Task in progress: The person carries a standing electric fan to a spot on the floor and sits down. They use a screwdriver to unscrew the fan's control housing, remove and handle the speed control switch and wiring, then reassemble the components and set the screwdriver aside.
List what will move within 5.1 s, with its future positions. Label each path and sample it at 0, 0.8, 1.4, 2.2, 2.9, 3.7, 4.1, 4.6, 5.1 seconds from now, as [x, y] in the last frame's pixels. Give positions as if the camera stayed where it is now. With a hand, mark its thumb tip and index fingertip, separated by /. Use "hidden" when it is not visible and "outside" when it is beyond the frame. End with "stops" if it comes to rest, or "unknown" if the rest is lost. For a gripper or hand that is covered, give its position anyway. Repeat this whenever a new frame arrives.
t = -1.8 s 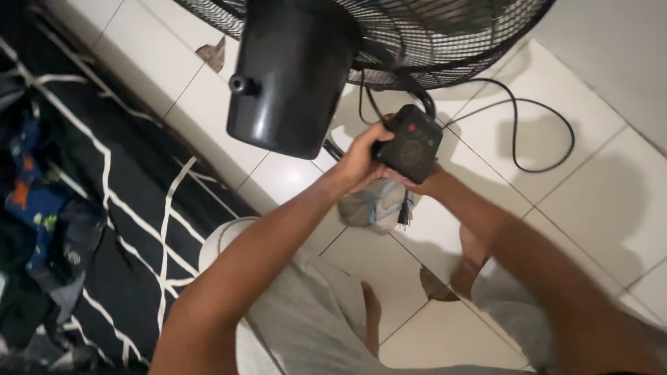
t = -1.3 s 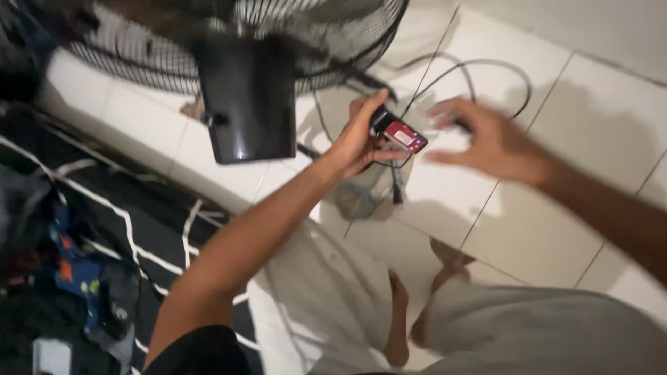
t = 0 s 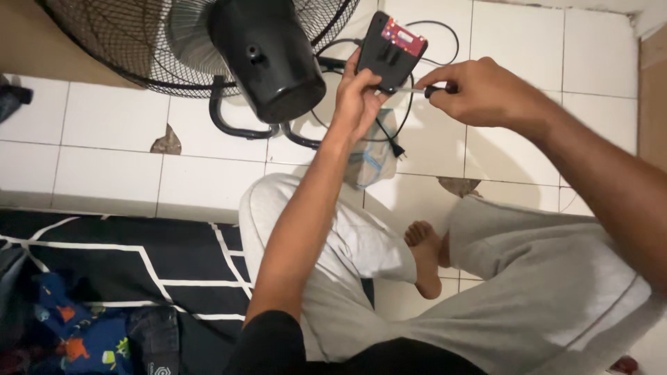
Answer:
black speed control box: [391, 52] [384, 58] [373, 50] [379, 52] [388, 54] [383, 53] [383, 50] [382, 48] [388, 48]
left hand: [375, 70]/[368, 41] [378, 81]/[372, 66] [376, 71]/[372, 54] [381, 75]/[372, 59] [365, 88]/[375, 60] [360, 84]/[372, 62] [357, 81]/[374, 64] [358, 78]/[375, 63] [363, 81]/[377, 62]

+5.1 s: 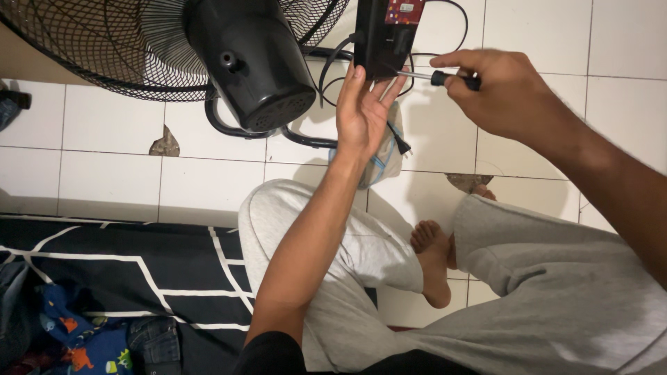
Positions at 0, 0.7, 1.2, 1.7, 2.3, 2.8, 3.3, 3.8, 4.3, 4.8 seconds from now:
black-handled screwdriver: [438, 78] [436, 85] [437, 86] [438, 86] [425, 94] [424, 85] [432, 83] [430, 83] stops
left hand: [359, 71]/[374, 49] [362, 72]/[374, 47] [362, 72]/[374, 46] [363, 70]/[373, 44] [368, 71]/[372, 42] [368, 69]/[367, 40] [375, 70]/[373, 41] stops
right hand: [447, 88]/[436, 63] [444, 100]/[432, 69] [443, 100]/[431, 68] [450, 96]/[434, 76] [435, 109]/[406, 80] [433, 100]/[422, 67] [445, 97]/[425, 67] [440, 95]/[425, 62] stops

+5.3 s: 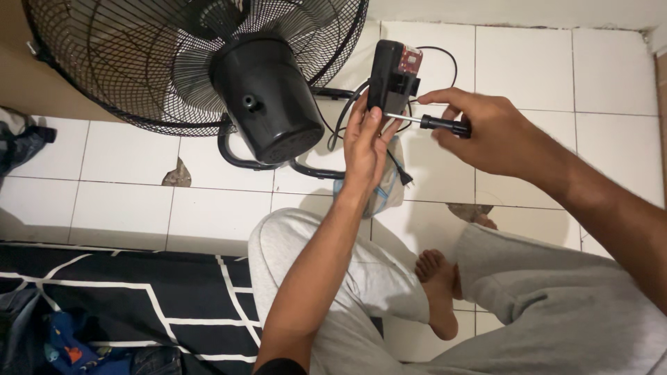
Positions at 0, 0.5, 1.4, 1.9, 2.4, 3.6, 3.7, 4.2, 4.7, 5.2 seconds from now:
black speed control box: [394, 78] [395, 75] [398, 78] [398, 81] [397, 82] [390, 81] [389, 82] [400, 87] [403, 91] [410, 93]
black-handled screwdriver: [427, 122] [428, 121] [431, 120] [430, 123] [447, 118] [453, 111] [453, 112] [453, 98] [455, 89] [429, 99]
left hand: [374, 112]/[374, 90] [375, 109]/[376, 89] [376, 110]/[379, 90] [377, 112]/[378, 91] [373, 112]/[379, 91] [368, 112]/[391, 93] [368, 112]/[390, 93] [374, 114]/[404, 101] [371, 114]/[410, 103] [374, 116]/[420, 104]
right hand: [439, 135]/[424, 103] [442, 132]/[424, 100] [449, 129]/[428, 100] [445, 136]/[428, 103] [459, 128]/[439, 103] [473, 120]/[460, 96] [475, 115]/[460, 92] [468, 102]/[463, 63] [452, 107]/[446, 55] [441, 106]/[444, 67]

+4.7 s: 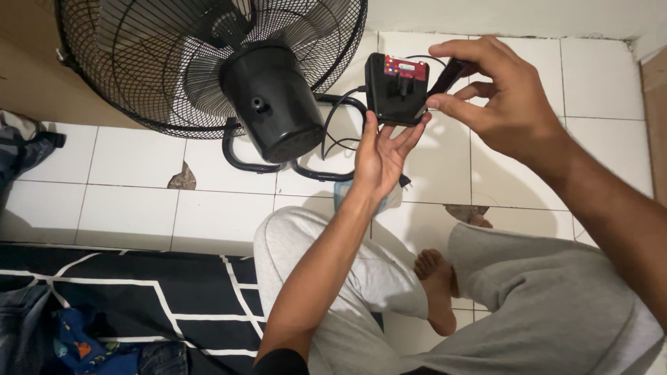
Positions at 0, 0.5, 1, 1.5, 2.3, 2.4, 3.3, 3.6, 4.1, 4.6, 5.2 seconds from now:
black speed control box: [397, 90] [403, 92] [402, 92] [420, 112] [414, 119] [411, 121] [400, 119] [402, 120] [400, 121] [406, 125] [406, 127]
black-handled screwdriver: [444, 81] [419, 91] [418, 97] [476, 100] [476, 111] [471, 111] [459, 82] [447, 112] [431, 124] [431, 134] [450, 88]
left hand: [367, 111]/[404, 101] [369, 113]/[413, 102] [372, 115]/[411, 104] [438, 153]/[392, 109] [402, 139]/[385, 96] [401, 139]/[383, 92] [398, 136]/[375, 85] [401, 135]/[376, 87] [403, 136]/[388, 92] [407, 143]/[399, 99] [408, 143]/[387, 94]
right hand: [441, 99]/[434, 50] [431, 98]/[433, 61] [441, 97]/[443, 69] [434, 109]/[436, 76] [440, 117]/[432, 86] [440, 115]/[430, 82] [473, 81]/[461, 73] [461, 121]/[436, 98] [429, 134]/[418, 118] [425, 136]/[417, 137] [427, 122]/[429, 89]

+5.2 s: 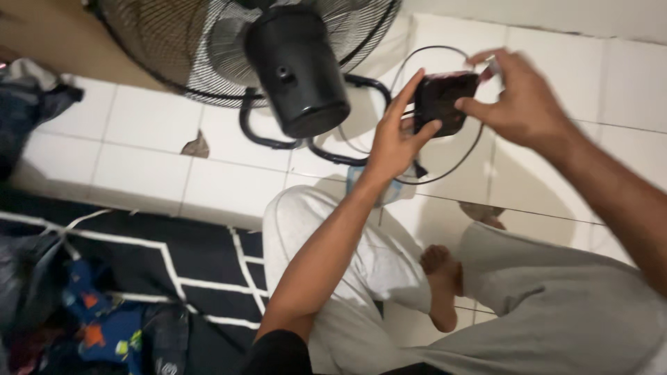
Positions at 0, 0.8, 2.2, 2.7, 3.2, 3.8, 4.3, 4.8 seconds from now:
black electric fan: [281, 31] [281, 31] [316, 61] [400, 49] [384, 38] [389, 72] [407, 77] [399, 90]
black speed control box: [445, 103] [436, 135] [449, 130] stops
black-handled screwdriver: [493, 69] [462, 137] hidden hidden [515, 81] [472, 90] hidden hidden
left hand: [437, 127]/[422, 69] [413, 144]/[404, 111] [354, 80]/[314, 86] [514, 97]/[454, 55] [311, 58]/[267, 20] [395, 121]/[327, 60] [419, 120]/[365, 63] [421, 143]/[362, 95]
right hand: [461, 106]/[469, 69] [443, 134]/[451, 131] unknown

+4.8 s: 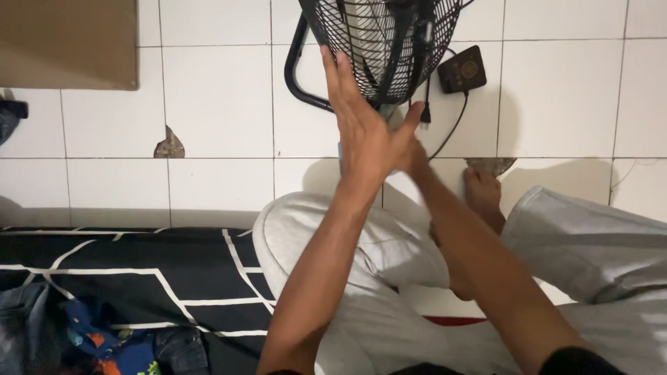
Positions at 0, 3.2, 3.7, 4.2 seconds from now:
black electric fan: [386, 36] hidden hidden [359, 52]
black-handled screwdriver: hidden [385, 70] [380, 94] [370, 95]
right hand: [369, 133]/[374, 117] [385, 85]/[390, 64] [374, 101]/[384, 80] [382, 104]/[368, 94]

